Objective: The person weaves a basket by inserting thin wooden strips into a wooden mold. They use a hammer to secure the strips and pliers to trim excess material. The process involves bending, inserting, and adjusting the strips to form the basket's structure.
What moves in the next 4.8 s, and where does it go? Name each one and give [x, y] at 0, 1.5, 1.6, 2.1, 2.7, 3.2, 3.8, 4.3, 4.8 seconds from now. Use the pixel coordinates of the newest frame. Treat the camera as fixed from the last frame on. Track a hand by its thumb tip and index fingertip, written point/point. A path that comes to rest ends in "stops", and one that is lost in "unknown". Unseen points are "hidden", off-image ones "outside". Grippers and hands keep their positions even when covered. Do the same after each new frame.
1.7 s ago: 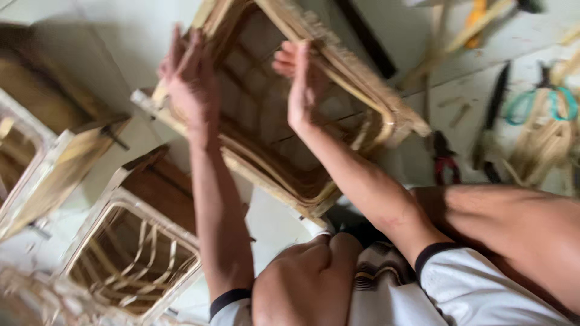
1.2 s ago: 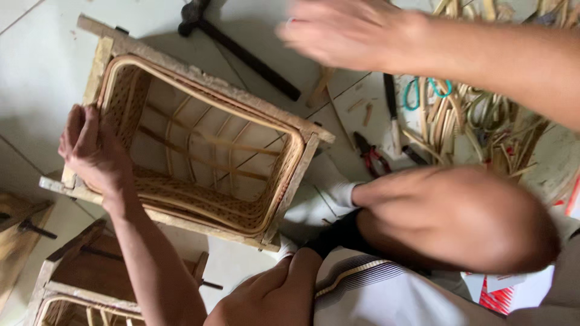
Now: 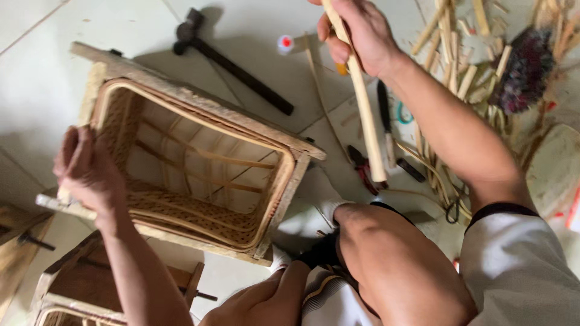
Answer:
wooden mold with woven basket: [190, 161] [188, 159] [190, 158] [188, 158] [191, 153] [173, 163] [174, 160] [177, 160] [181, 159]
long pale rattan strip: [358, 77] [225, 129] [223, 127] [202, 130] [239, 108] [224, 119] [203, 124] [201, 124] [209, 124]
left hand: [88, 138]/[97, 133] [104, 131]/[92, 117] [106, 129]/[95, 117] [105, 124]/[91, 105] [98, 124]/[86, 111] [95, 126]/[91, 117] [100, 123]/[89, 113] [101, 123]/[87, 104] [101, 123]/[99, 105]
right hand: outside/[309, 5] [150, 90]/[152, 98] [144, 91]/[148, 97] [124, 127]/[103, 118] [183, 95]/[181, 94] [166, 91]/[182, 101] [119, 99]/[141, 108] [119, 118]/[100, 109] [127, 123]/[114, 115]

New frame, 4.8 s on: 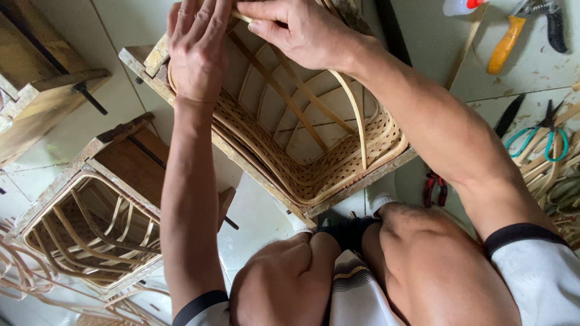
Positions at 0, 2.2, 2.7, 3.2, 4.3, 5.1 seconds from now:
wooden mold with woven basket: [279, 95] [295, 110] [300, 106] [333, 118] stops
long pale rattan strip: [333, 72] [325, 94] stops
dark-handled hammer: [391, 32] hidden [446, 86] [295, 206] [287, 193] [259, 159]
left hand: [217, 10]/outside [195, 97]/[179, 112] [201, 95]/[180, 95] [237, 141]/[216, 141] [230, 142]/[201, 124] [236, 128]/[187, 117]

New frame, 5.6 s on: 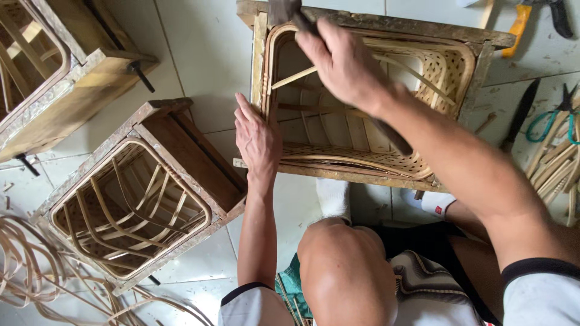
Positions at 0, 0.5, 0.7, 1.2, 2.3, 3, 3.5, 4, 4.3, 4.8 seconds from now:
wooden mold with woven basket: [367, 100] [329, 114] [321, 105] [323, 107] [322, 105] [326, 107] [342, 99] [332, 97] stops
dark-handled hammer: [340, 77] [457, 55] outside [499, 172] [507, 145] [493, 134] stops
red-handled pliers: [464, 168] [464, 168] [464, 168] [464, 168] [464, 168] [451, 169] [459, 164] [511, 183] [404, 206] [394, 181]
left hand: [272, 111]/[236, 96] [260, 128]/[232, 118] [256, 127]/[218, 119] [341, 190]/[350, 158] [389, 165]/[384, 160] [419, 162]/[404, 163] [448, 127]/[429, 130] [433, 132]/[420, 131] [423, 134]/[409, 129] [426, 137]/[411, 133]
right hand: [302, 43]/[313, 56] [407, 47]/[407, 55] [514, 86]/[509, 80] [456, 167]/[454, 148] [481, 113]/[482, 113] [437, 193]/[445, 186] [454, 186]/[467, 180] [483, 198]/[474, 198] [397, 225]/[378, 201] [388, 191]/[373, 166]

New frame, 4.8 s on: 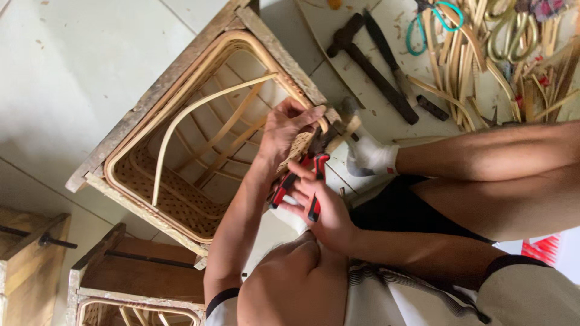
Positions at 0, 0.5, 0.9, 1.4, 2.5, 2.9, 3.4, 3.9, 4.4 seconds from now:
wooden mold with woven basket: [210, 136] [207, 137] [207, 135] [205, 135] [217, 133] [238, 107] [231, 107] stops
red-handled pliers: [308, 172] [315, 169] [330, 165] [337, 111] [351, 108] [209, 207] [169, 197] [157, 197] [166, 196]
left hand: [317, 110]/[305, 112] [323, 107]/[309, 112] [317, 111]/[311, 113] [318, 148]/[316, 143] [206, 246]/[205, 246] [228, 217]/[233, 225] [224, 213]/[231, 220] [228, 211]/[230, 217] [231, 209]/[232, 213]
right hand: [309, 184]/[290, 166] [320, 184]/[313, 182] [337, 197]/[318, 192] [388, 98]/[354, 77] [387, 130]/[370, 115] [264, 184]/[258, 177] [233, 174]/[230, 166] [223, 175]/[230, 164] [231, 174]/[237, 162]

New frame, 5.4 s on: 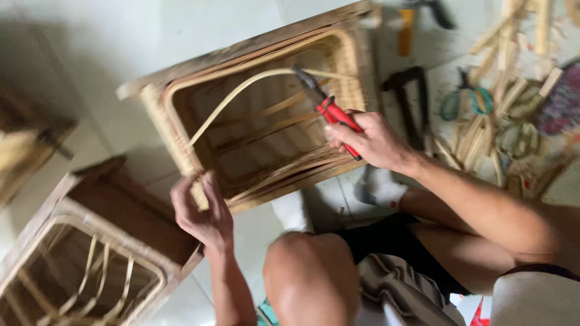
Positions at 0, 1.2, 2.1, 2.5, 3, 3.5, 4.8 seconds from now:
wooden mold with woven basket: [263, 113] [251, 120] [252, 122] [242, 134] [246, 137] [261, 122] [261, 122]
red-handled pliers: [326, 109] [427, 71] stops
short straight wooden strip: hidden hidden hidden [403, 117] [423, 123] stops
slightly curved wooden strip: hidden hidden hidden [480, 39] [480, 39] [490, 17] [418, 101]
left hand: [213, 177]/[204, 175] [305, 70]/[270, 56] [308, 60]/[280, 42] [285, 67]/[268, 53] [256, 74]/[233, 54] [264, 83]/[256, 67] [305, 156]/[299, 128]
right hand: [333, 128]/[332, 132] [417, 85]/[432, 84] [571, 53]/[555, 75] [408, 128]/[407, 120] [516, 20]/[544, 6] [477, 66]/[480, 62] [431, 166]/[423, 171]

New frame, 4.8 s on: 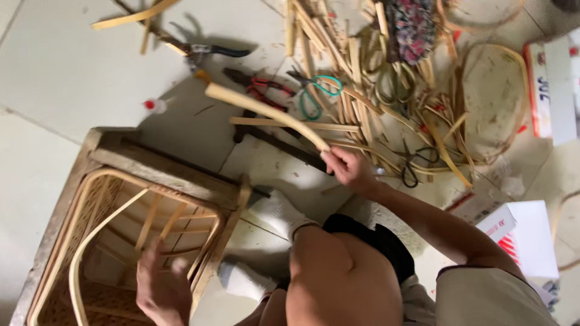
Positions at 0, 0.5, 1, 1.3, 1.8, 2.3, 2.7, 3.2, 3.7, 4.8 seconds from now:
wooden mold with woven basket: [131, 249] [126, 251] [128, 253] [127, 253] [130, 253] [130, 241] [156, 231] [155, 219] [147, 198] [146, 239]
slightly curved wooden strip: [270, 111] [313, 96] [313, 96] [313, 96] [313, 96] [313, 96] hidden hidden hidden hidden
flat tan rattan strip: hidden hidden hidden [344, 70] [339, 110] [357, 97] [33, 229] [60, 321] [84, 314] [102, 312]
left hand: [183, 254]/[156, 240] [213, 271]/[180, 261] [215, 271]/[180, 262] [215, 269]/[180, 260] [214, 269]/[181, 263] [171, 294]/[131, 309] [139, 316]/outside [137, 311]/outside [132, 306]/outside [127, 325]/outside
right hand: [324, 157]/[324, 163] [345, 98]/[348, 86] [369, 74]/[373, 66] [335, 96]/[342, 86] [351, 134]/[356, 134] [337, 38]/[329, 36] [50, 234]/[4, 244] [79, 318]/[62, 324] [90, 306]/[82, 314] [115, 286]/[107, 269]

